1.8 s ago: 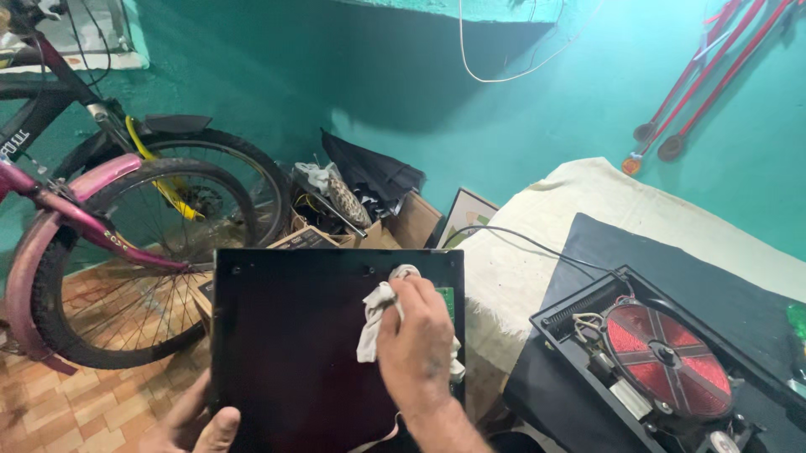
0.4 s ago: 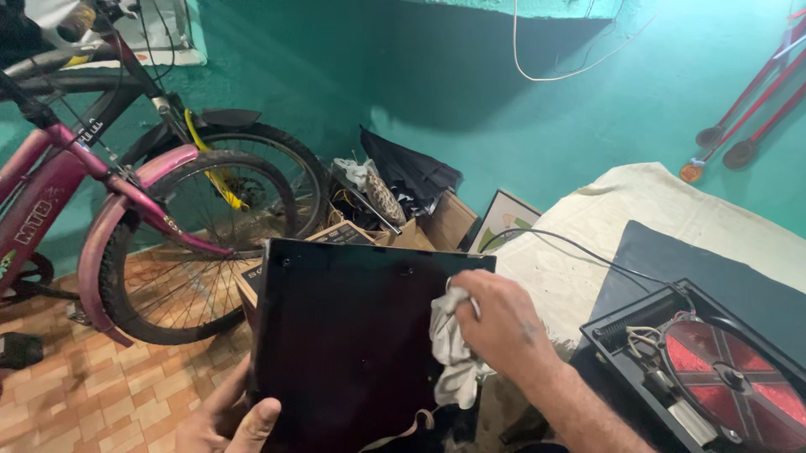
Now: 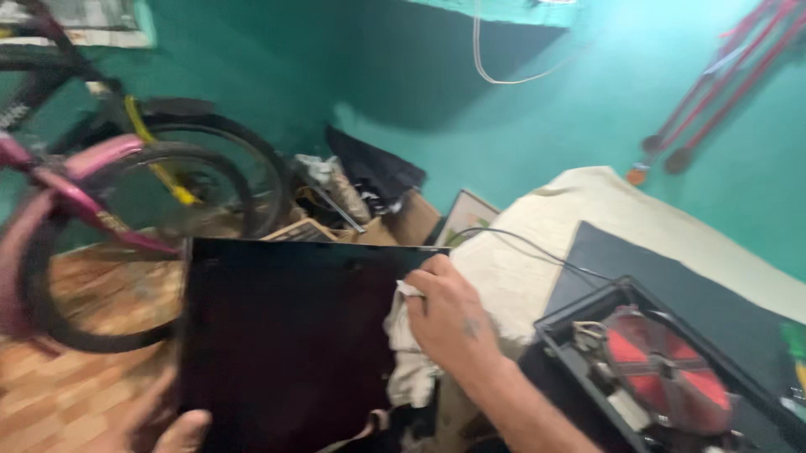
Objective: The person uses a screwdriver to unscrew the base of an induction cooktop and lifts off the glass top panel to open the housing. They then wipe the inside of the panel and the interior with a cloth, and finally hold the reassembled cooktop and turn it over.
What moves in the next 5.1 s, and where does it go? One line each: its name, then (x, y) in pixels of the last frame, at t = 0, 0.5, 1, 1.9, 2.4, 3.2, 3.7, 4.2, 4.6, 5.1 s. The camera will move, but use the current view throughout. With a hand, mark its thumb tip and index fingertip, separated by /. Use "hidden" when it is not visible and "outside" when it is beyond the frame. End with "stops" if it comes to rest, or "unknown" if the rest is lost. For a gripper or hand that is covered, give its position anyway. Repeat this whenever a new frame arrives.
black cooktop top panel with green circuit board: (310, 350) (310, 355) (313, 358) (322, 354) (321, 344) (307, 329) (292, 331) (270, 323) (269, 313) (269, 315)
white wiping cloth: (408, 342) (414, 339) (434, 341) (427, 343) (430, 320) (397, 327) (399, 314) (406, 315) (369, 339) (411, 278)
left hand: (204, 405)/(182, 358) (199, 412)/(186, 362) (211, 416)/(194, 367) (224, 408)/(205, 362) (224, 404)/(203, 353) (200, 384)/(179, 338) (173, 383)/(157, 335) (150, 375)/(125, 339) (151, 365)/(127, 326) (156, 367)/(129, 333)
right hand: (421, 292)/(419, 278) (431, 290)/(415, 275) (435, 290)/(426, 275) (424, 301)/(410, 288) (431, 273)/(428, 249) (400, 310)/(397, 290) (401, 279)/(398, 255) (409, 268)/(403, 245) (367, 294)/(355, 305) (431, 229)/(424, 221)

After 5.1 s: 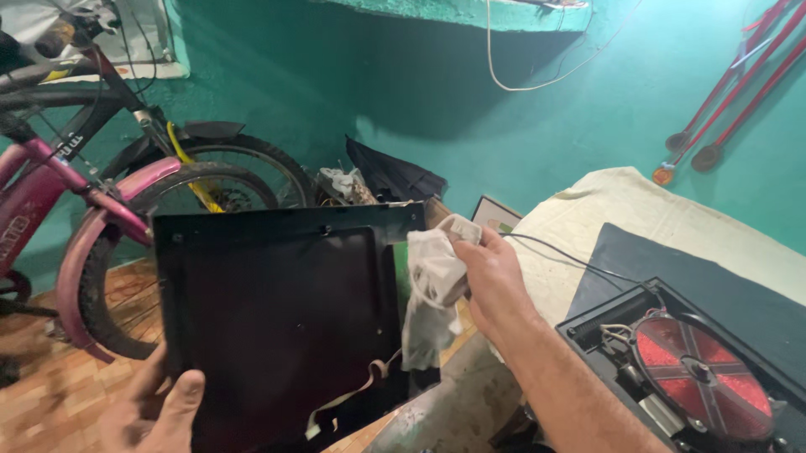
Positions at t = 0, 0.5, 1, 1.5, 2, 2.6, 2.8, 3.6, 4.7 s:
black cooktop top panel with green circuit board: (300, 322) (346, 300) (357, 278) (365, 278) (354, 284) (361, 278) (356, 286) (346, 304) (371, 313)
white wiping cloth: (435, 284) (406, 272) (386, 320) (370, 343) (388, 352) (376, 362) (393, 359) (533, 436) (429, 450)
left hand: (199, 371)/(174, 340) (247, 330)/(241, 297) (241, 312)/(245, 288) (247, 312)/(252, 285) (230, 319)/(239, 290) (246, 316)/(248, 286) (237, 322)/(245, 291) (228, 337)/(232, 300) (262, 350)/(259, 301)
right hand: (452, 236)/(446, 228) (411, 231)/(414, 213) (336, 368)/(308, 351) (303, 415)/(270, 394) (322, 412)/(307, 387) outside/(281, 450) outside/(318, 450) (560, 381)/(544, 360) (440, 395)/(447, 383)

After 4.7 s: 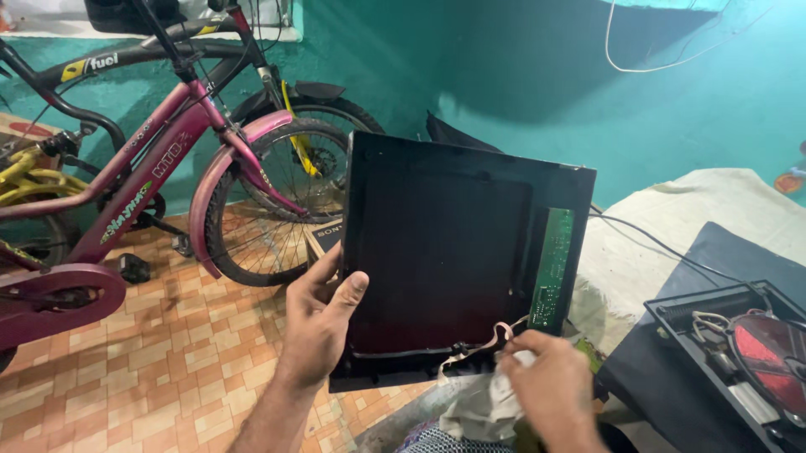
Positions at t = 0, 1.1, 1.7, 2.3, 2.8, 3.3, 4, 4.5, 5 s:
black cooktop top panel with green circuit board: (458, 262) (466, 261) (461, 266) (460, 268) (464, 266) (461, 271) (455, 264) (453, 269) (446, 274)
white wiping cloth: (486, 403) (454, 409) (496, 406) (533, 402) (505, 405) (505, 405) (529, 394) (532, 393) (523, 391)
left hand: (363, 274)/(361, 236) (370, 277)/(367, 236) (364, 277)/(362, 236) (357, 279)/(357, 238) (359, 278)/(359, 237) (361, 284)/(357, 242) (355, 277)/(354, 239) (350, 279)/(351, 245) (341, 284)/(340, 248)
right hand: (503, 357)/(511, 348) (468, 379)/(476, 367) (530, 365)/(529, 343) (576, 360)/(576, 349) (519, 392)/(512, 360) (520, 397)/(516, 370) (551, 371)/(559, 350) (546, 357)/(552, 353) (535, 381)/(537, 356)

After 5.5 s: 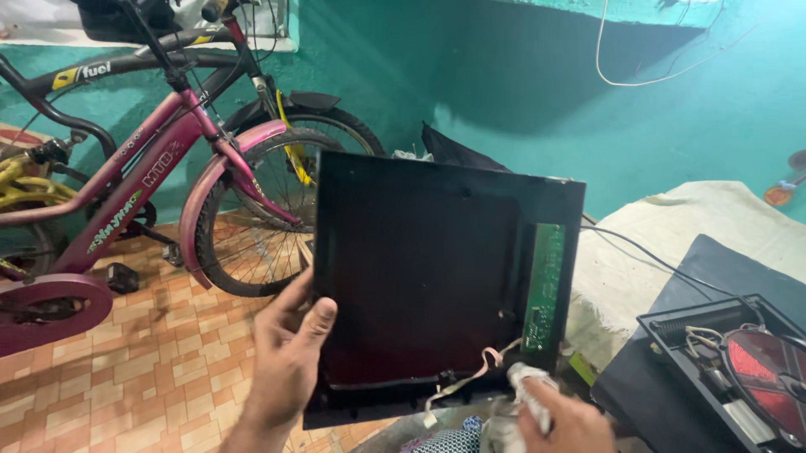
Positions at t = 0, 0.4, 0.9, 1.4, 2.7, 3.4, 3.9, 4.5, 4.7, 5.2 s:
white wiping cloth: (519, 405) (528, 412) (555, 384) (551, 311) (508, 346) (518, 328) (534, 378) (489, 342) stops
left hand: (330, 299)/(331, 262) (318, 297)/(324, 264) (318, 300)/(321, 264) (317, 296)/(320, 258) (337, 307)/(335, 267) (348, 298)/(347, 256) (337, 304)/(334, 266) (342, 302)/(338, 268) (345, 302)/(343, 265) (352, 313)/(348, 273)
right hand: (527, 410)/(532, 378) (554, 408)/(550, 374) (594, 339)/(590, 327) (561, 289)/(565, 265) (520, 346)/(521, 320) (532, 302)/(540, 272) (558, 333)/(547, 339) (486, 361)/(490, 342) (493, 340)/(498, 314) (482, 360)/(490, 339)

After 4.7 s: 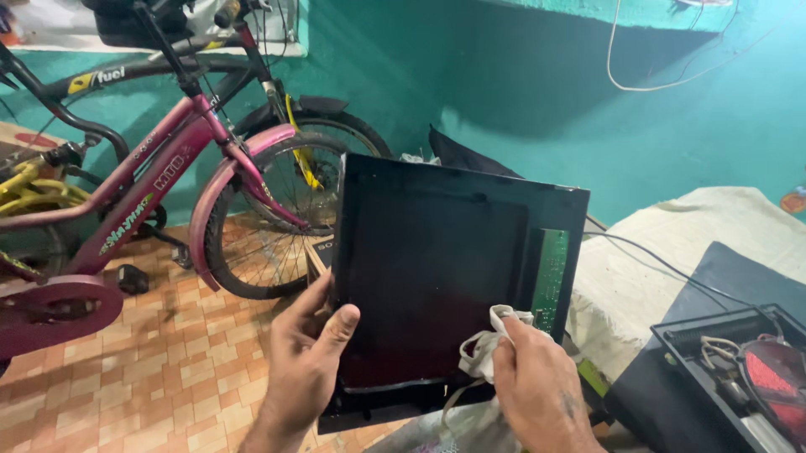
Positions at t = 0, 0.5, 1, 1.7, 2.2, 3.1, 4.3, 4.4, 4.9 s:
black cooktop top panel with green circuit board: (456, 289) (455, 303) (454, 309) (451, 288) (456, 272) (476, 289) (457, 299) (460, 298) (489, 322)
white wiping cloth: (491, 347) (496, 351) (550, 405) (404, 370) (415, 362) (418, 370) (514, 315) (507, 341) (460, 257)
left hand: (353, 307)/(351, 270) (361, 319)/(356, 278) (357, 326)/(349, 285) (343, 304)/(343, 271) (360, 293)/(353, 257) (372, 300)/(369, 265) (355, 302)/(353, 276) (360, 302)/(359, 277) (381, 315)/(380, 279)
right hand: (501, 347)/(507, 320) (491, 367)/(498, 345) (584, 354)/(578, 344) (413, 399)/(392, 370) (390, 392)/(376, 362) (396, 405)/(385, 375) (540, 257)/(532, 239) (531, 264)/(537, 236) (422, 295)/(433, 229)

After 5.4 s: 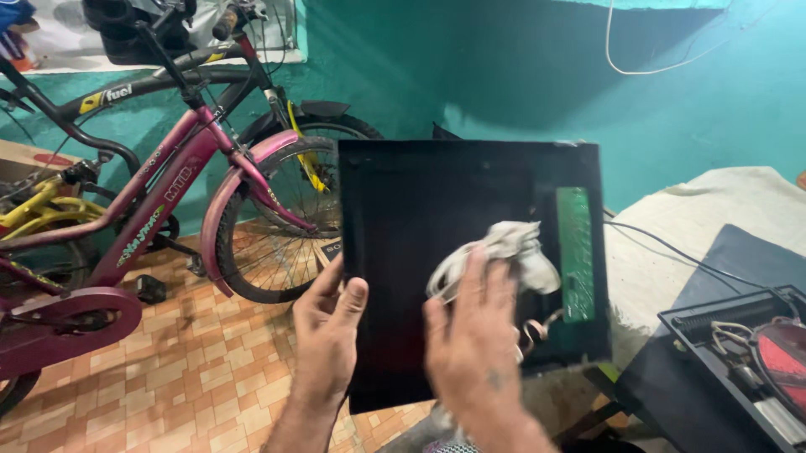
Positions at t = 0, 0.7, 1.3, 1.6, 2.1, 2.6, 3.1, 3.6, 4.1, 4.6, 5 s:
black cooktop top panel with green circuit board: (474, 267) (474, 284) (435, 290) (448, 300) (449, 273) (457, 282) (466, 294) (462, 300) (460, 291) (449, 294) (457, 300)
white wiping cloth: (499, 262) (509, 249) (457, 365) (494, 262) (382, 385) (459, 379) (557, 371) (516, 370) (558, 391) (599, 399) (543, 387)
left hand: (363, 282)/(361, 247) (364, 294)/(362, 263) (336, 301)/(334, 274) (358, 306)/(352, 280) (354, 292)/(348, 264) (359, 296)/(356, 265) (365, 300)/(361, 268) (368, 308)/(366, 277) (357, 301)/(354, 271) (350, 308)/(346, 280) (358, 315)/(353, 288)
right hand: (429, 302)/(476, 247) (477, 282)/(506, 228) (468, 325)/(454, 297) (529, 225)/(533, 201) (373, 414)/(353, 393) (401, 432)/(383, 415) (551, 318)/(545, 302) (527, 354)/(522, 308) (554, 361)/(540, 357) (695, 359)/(681, 329) (538, 395)/(547, 375)

